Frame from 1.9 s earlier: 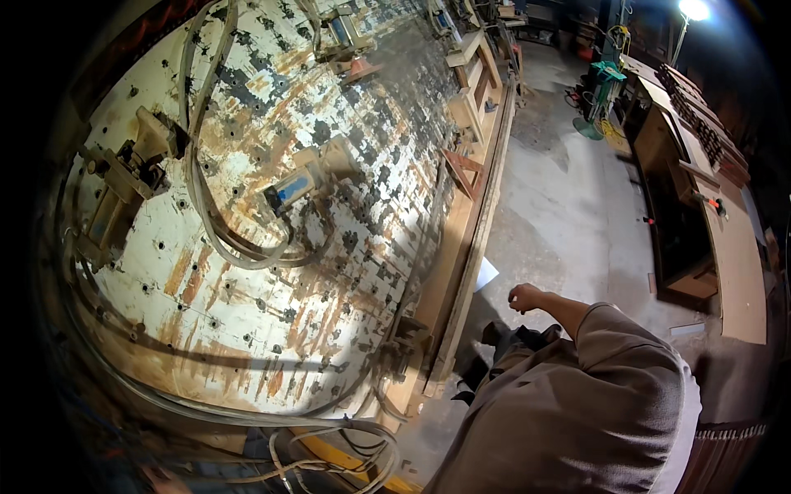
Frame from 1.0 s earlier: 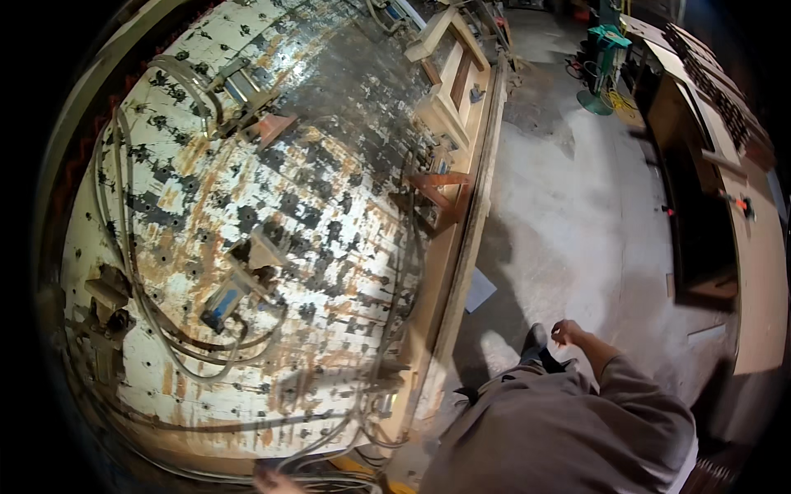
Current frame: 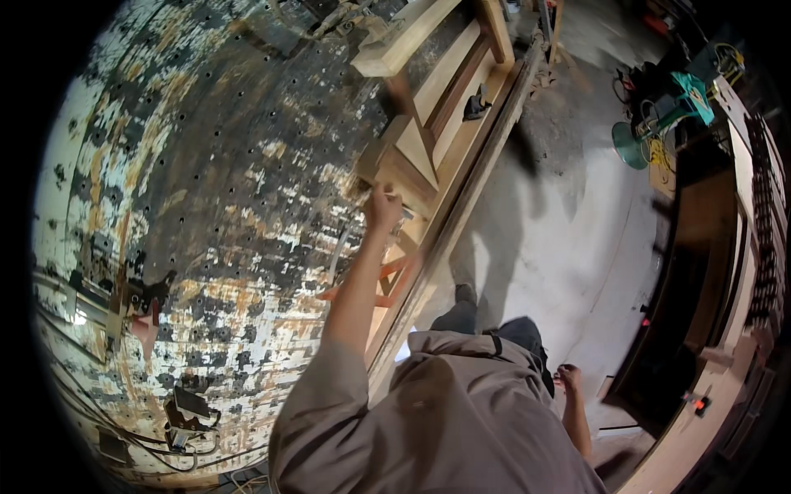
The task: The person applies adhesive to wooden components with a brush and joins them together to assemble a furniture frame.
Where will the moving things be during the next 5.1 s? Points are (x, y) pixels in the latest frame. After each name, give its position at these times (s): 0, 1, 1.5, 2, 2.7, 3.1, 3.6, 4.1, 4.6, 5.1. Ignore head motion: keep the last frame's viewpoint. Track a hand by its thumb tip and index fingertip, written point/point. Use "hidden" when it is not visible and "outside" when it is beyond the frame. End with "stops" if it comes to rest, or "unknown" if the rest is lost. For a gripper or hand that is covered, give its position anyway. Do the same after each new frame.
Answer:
H-shaped dark wooden frame: (455, 89) (471, 73) (475, 101) (464, 87) stops
small orange-handled chisel: hidden hidden hidden hidden hidden (697, 106) (697, 106) (704, 106) (557, 55) (466, 72)
left hand: (400, 194)/(392, 184) (444, 103)/(428, 98) (474, 121)/(460, 115) (461, 124)/(444, 123) (403, 99)/(392, 107) (495, 81)/(477, 71) (534, 135)/(523, 134) (565, 176)/(553, 180) (493, 113)/(483, 111) (475, 101)/(460, 96)
right hand: (559, 365)/(557, 366) (542, 105)/(537, 101) (487, 89)/(481, 90) (499, 95)/(488, 92) (600, 126)/(600, 127) (638, 189)/(636, 192) (686, 107)/(685, 108) (697, 103)/(699, 101) (559, 58)/(554, 57) (471, 75)/(469, 74)

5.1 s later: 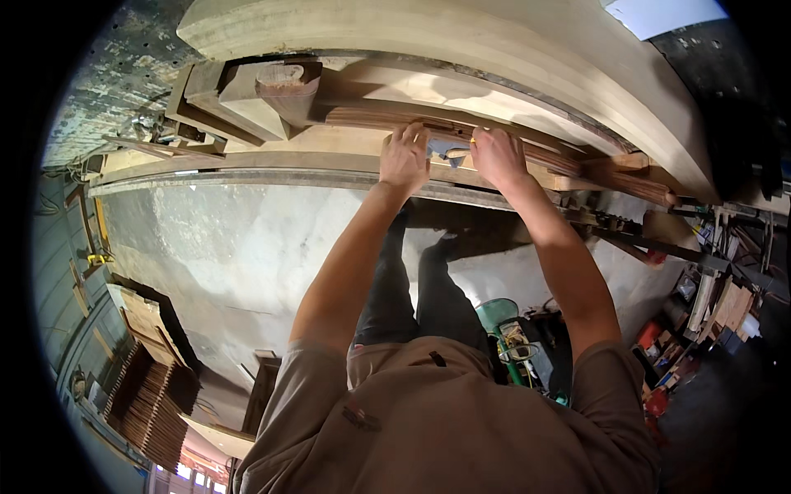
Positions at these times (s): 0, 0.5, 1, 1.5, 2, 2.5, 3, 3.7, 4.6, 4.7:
H-shaped dark wooden frame: (447, 128) (447, 128) (447, 128) (447, 128) (447, 128) (447, 128) (447, 128) (457, 138) (369, 333) (345, 356)
small orange-handled chisel: (473, 137) (475, 134) (477, 135) (514, 211) (508, 358) (517, 407) hidden hidden hidden hidden
left hand: (426, 157)/(429, 130) (433, 146)/(433, 127) (439, 134)/(439, 125) (389, 123)/(387, 122) (397, 240)/(404, 223) (359, 270)/(360, 258) (372, 244)/(367, 227) (425, 121)/(425, 122) (327, 338)/(331, 322) (291, 362)/(289, 350)
right hand: (476, 143)/(480, 139) (475, 135)/(480, 133) (466, 138)/(467, 135) (516, 215)/(511, 210) (517, 355)/(512, 354) (516, 409)/(518, 409) (522, 382)/(526, 380) (528, 343)/(536, 333) (471, 323)/(458, 291) (447, 342)/(429, 310)

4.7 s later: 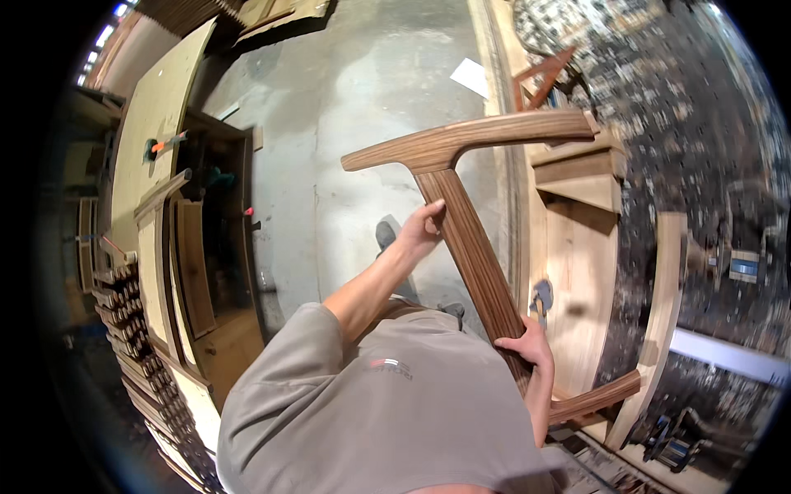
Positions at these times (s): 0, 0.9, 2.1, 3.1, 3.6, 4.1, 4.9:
H-shaped dark wooden frame: (476, 262) (363, 43) outside outside outside outside (283, 3)
left hand: (441, 201)/(447, 200) (291, 27)/(304, 26) outside outside outside/(291, 6) (289, 14)/(283, 25) (293, 20)/(285, 30)
right hand: (501, 341)/(511, 320) (441, 91)/(438, 82) outside outside outside outside/(287, 1) outside

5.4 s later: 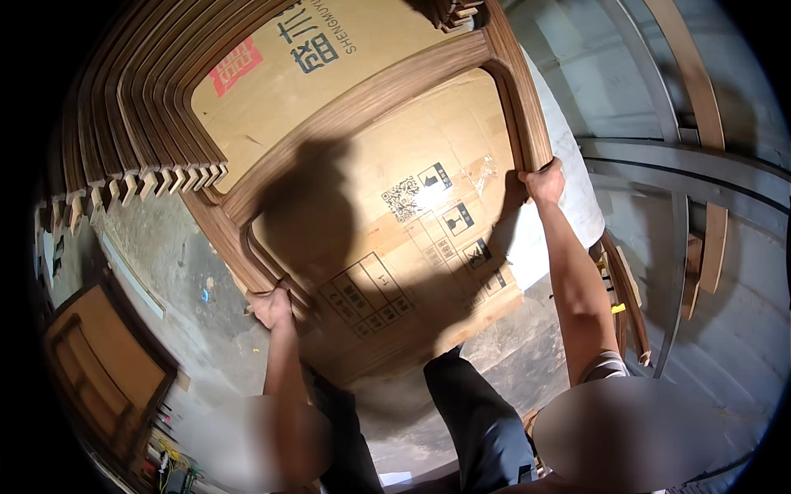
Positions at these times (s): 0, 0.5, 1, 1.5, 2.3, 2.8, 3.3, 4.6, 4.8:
H-shaped dark wooden frame: (352, 109) (330, 116) (332, 110) (327, 112) (337, 117) (353, 116) stops
H-shaped dark wooden frame: (357, 121) (344, 125) (347, 121) (335, 123) (342, 129) hidden hidden hidden hidden
left hand: (286, 284)/(252, 289) (291, 272)/(256, 279) (303, 286)/(269, 294) (295, 286)/(263, 300) (296, 290)/(259, 303) (276, 386)/(281, 385) outside outside outside
right hand: (523, 174)/(549, 163) (526, 161)/(553, 151) (523, 161)/(549, 156) (519, 154)/(547, 153) (516, 156)/(545, 155) (493, 276)/(500, 265) (561, 397)/(559, 396) outside outside/(395, 488)

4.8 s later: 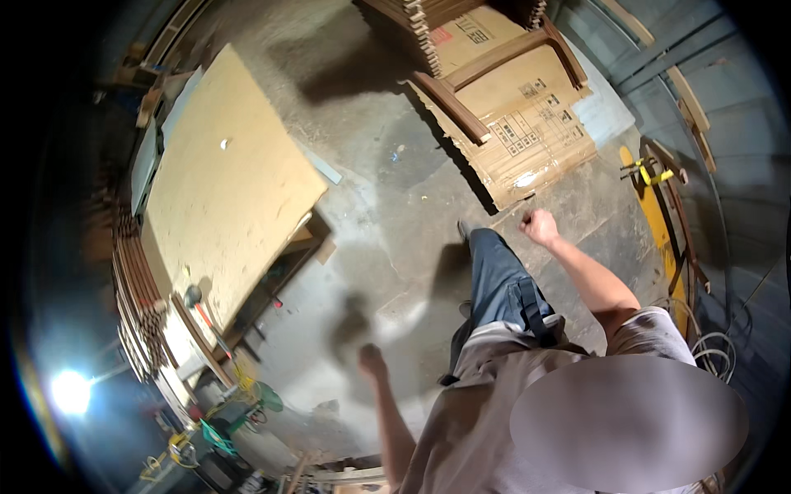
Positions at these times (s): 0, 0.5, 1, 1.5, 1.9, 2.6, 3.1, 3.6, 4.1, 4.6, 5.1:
left hand: (374, 346)/(372, 345) (264, 214)/(262, 222) (248, 251)/(247, 250) (247, 253)/(244, 250) (248, 246)/(244, 245) (271, 221)/(267, 227) (354, 303)/(352, 304) (415, 408)/(421, 407) (407, 417)/(409, 418) (307, 445)/(309, 445) (204, 380)/(210, 383)
right hand: (520, 227)/(524, 225) (475, 105)/(482, 106) (457, 89)/(463, 87) (469, 99)/(473, 97) (466, 107)/(467, 100) (478, 151)/(480, 156) (413, 245)/(414, 244) (292, 337)/(299, 338) (234, 377)/(239, 375) (203, 328)/(205, 314) (204, 341)/(204, 331)

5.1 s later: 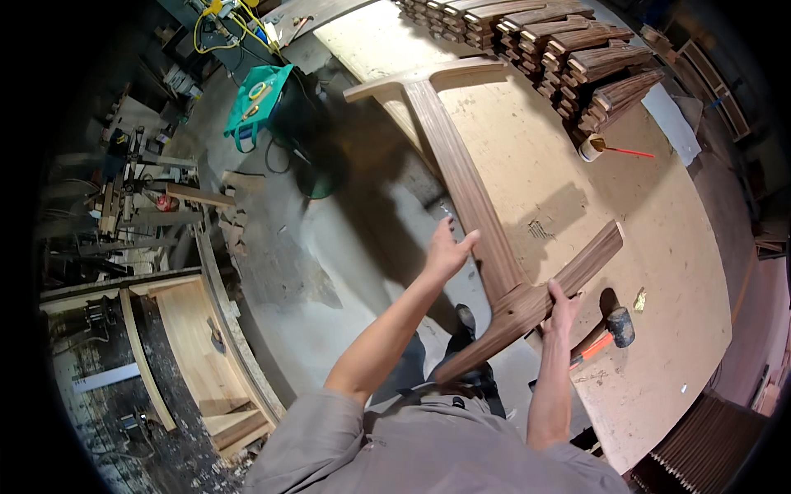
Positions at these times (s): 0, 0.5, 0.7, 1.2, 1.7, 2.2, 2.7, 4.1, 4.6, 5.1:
H-shaped dark wooden frame: (467, 191) (413, 201) (366, 201) (345, 179) (250, 254) (211, 327) (195, 345) (228, 331) (223, 321) (226, 331)
left hand: (475, 235)/(449, 219) (428, 358)/(428, 310) (394, 348)/(395, 307) (308, 325)/(294, 285) (246, 363)/(235, 367) (232, 399)/(233, 407) (241, 417)/(241, 428) (235, 412)/(233, 418) (218, 421)/(210, 420) (223, 425)/(215, 425)
right hand: (554, 279)/(560, 272) (501, 332)/(501, 294) (469, 347)/(456, 279) (361, 124)/(346, 133) (234, 204)/(234, 213) (186, 292)/(192, 294) (202, 338)/(209, 338) (198, 327)/(206, 326) stops

